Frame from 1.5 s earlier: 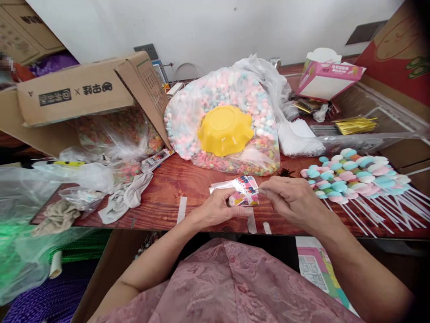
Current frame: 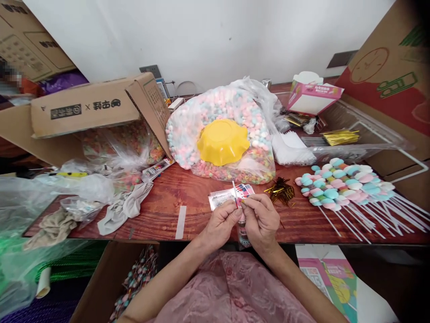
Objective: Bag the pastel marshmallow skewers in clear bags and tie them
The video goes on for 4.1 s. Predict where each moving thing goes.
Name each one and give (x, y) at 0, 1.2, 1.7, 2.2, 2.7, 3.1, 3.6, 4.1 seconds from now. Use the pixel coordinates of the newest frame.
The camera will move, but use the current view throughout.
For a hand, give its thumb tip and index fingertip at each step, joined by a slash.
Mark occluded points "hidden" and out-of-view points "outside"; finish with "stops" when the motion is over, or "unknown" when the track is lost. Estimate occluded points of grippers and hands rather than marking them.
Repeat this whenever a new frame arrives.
marshmallow skewer in clear printed bag: (241, 220) (238, 214) (235, 231) (234, 222) (234, 223) (234, 222) (234, 223) (236, 243)
gold twist tie: hidden hidden hidden hidden (276, 209) (240, 211) (236, 208) (250, 228)
left hand: (242, 208)/(242, 220) (237, 219)/(236, 227) (238, 235)/(233, 244) (242, 216)/(241, 222) (242, 215)/(243, 218) (239, 216)/(241, 223) (239, 213)/(237, 225) (252, 240)/(248, 246)
right hand: (245, 206)/(238, 204) (242, 213)/(240, 217) (242, 230)/(240, 236) (280, 216)/(283, 220) (280, 223)/(277, 222) (247, 217)/(238, 211) (247, 219)/(247, 214) (255, 238)/(258, 246)

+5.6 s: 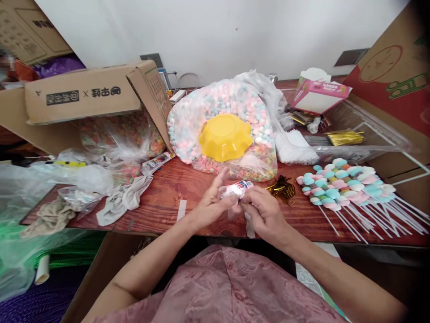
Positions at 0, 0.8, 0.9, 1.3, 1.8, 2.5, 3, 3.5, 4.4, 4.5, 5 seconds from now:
pastel marshmallow skewer: hidden hidden hidden hidden hidden (294, 204) (272, 206) (270, 212) (271, 217) (269, 217) (261, 215)
clear printed bag: hidden hidden hidden hidden (237, 191) (236, 193) (235, 194) (240, 199) (241, 206) (241, 206) (237, 209)
right hand: (241, 205)/(243, 213) (203, 239)/(200, 240) (218, 227)/(215, 236) (330, 208)/(328, 207) (331, 208)/(332, 214) (315, 218)/(311, 213) (301, 218)/(292, 213) (305, 222)/(294, 217) (304, 224)/(292, 220) (303, 225)/(291, 220) (292, 223)/(280, 220)

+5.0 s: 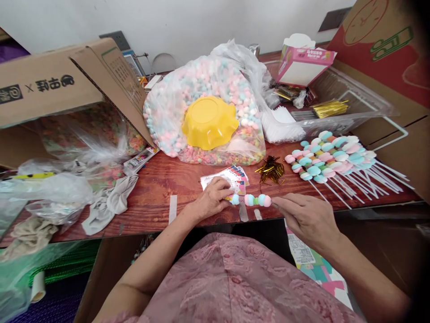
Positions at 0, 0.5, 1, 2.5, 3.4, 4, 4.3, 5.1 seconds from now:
pastel marshmallow skewer: (253, 200) (247, 197) (245, 194) (239, 196) (234, 201) (238, 200) (237, 200) (238, 205)
clear printed bag: (229, 197) (226, 198) (230, 197) (226, 204) (225, 204) (228, 207) stops
left hand: (233, 201)/(236, 196) (245, 210)/(230, 200) (244, 210)/(229, 197) (226, 210)/(226, 205) (229, 210)/(225, 208) (239, 227)/(225, 217) (242, 231)/(231, 216) (240, 230)/(240, 201)
right hand: (283, 204)/(272, 202) (278, 198)/(268, 198) (270, 194)/(265, 200) (259, 193)/(254, 197) (257, 204)/(248, 205) (256, 196)/(251, 195) (255, 199)/(250, 197) (259, 206)/(252, 209)

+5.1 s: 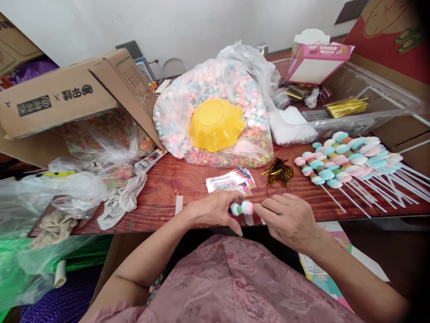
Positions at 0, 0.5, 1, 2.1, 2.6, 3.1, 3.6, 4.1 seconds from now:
pastel marshmallow skewer: (242, 208) (239, 209) (235, 209) (230, 208) (230, 206) (231, 210) (230, 215) (227, 208)
left hand: (243, 233)/(245, 204) (237, 228)/(234, 219) (236, 220)/(230, 213) (232, 222)/(230, 209) (221, 205)/(222, 202) (226, 225)/(229, 218) (235, 233)/(229, 226) (237, 221)/(236, 213)
right hand: (263, 210)/(256, 213) (262, 212)/(254, 210) (254, 213)/(248, 215) (251, 211)/(243, 214) (250, 212)/(246, 219) (254, 207)/(245, 210) (244, 217)/(237, 217) (254, 199)/(246, 204)

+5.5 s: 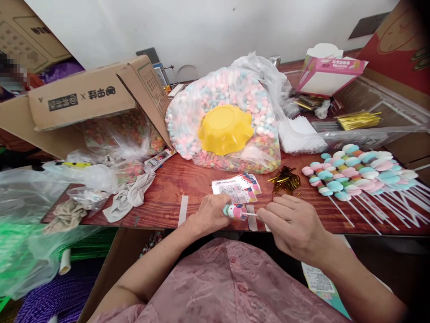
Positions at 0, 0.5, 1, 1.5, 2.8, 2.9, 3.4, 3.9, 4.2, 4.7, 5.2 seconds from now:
pastel marshmallow skewer: (234, 212) (227, 217) (235, 209) (229, 213) (225, 211) (223, 211) (230, 212) (228, 206) (230, 217) (212, 243) (220, 220)
clear printed bag: (233, 212) (224, 219) (234, 213) (228, 216) (224, 212) (222, 212) (229, 213) (228, 206) (229, 218) (210, 242) (219, 217)
gold twist tie: hidden hidden hidden hidden hidden (276, 194) (234, 195) (238, 199) (237, 204) (233, 235) (230, 239)
left hand: (235, 213)/(228, 215) (239, 208)/(235, 217) (232, 190)/(240, 192) (235, 196)/(237, 200) (238, 197)/(233, 207) (237, 199)/(232, 207) (237, 203)/(234, 211) (234, 197)/(229, 209) (241, 210)/(233, 220) (231, 257)/(230, 254) (222, 228)/(221, 224)
right hand: (268, 217)/(259, 222) (256, 202)/(248, 207) (242, 191)/(240, 196) (242, 190)/(236, 187) (273, 196)/(273, 202) (273, 199)/(275, 206) (243, 203)/(234, 199) (239, 201)/(243, 195) (238, 213)/(243, 218) (241, 250)/(229, 253) (238, 232)/(236, 238)

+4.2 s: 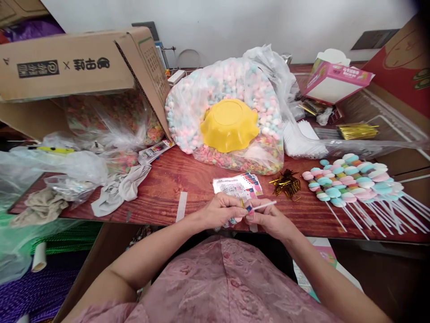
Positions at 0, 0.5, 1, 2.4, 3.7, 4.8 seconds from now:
pastel marshmallow skewer: (236, 219) (218, 246) (227, 222) (140, 258) hidden hidden
clear printed bag: (235, 220) (215, 245) (225, 219) (138, 259) hidden hidden
gold twist tie: (244, 205) (240, 239) (237, 242) (151, 257) hidden hidden
pastel marshmallow skewer: hidden hidden hidden hidden (329, 194) (272, 199)
left hand: (250, 213)/(239, 222) (240, 263)/(236, 258) (231, 232)/(230, 227) (132, 268)/(136, 271) (241, 191)/(242, 192) (238, 190)/(237, 196)
right hand: (245, 215)/(248, 220) (249, 255)/(235, 257) (245, 235)/(241, 241) (183, 250)/(179, 246) (371, 209)/(360, 206) (300, 218)/(294, 213)

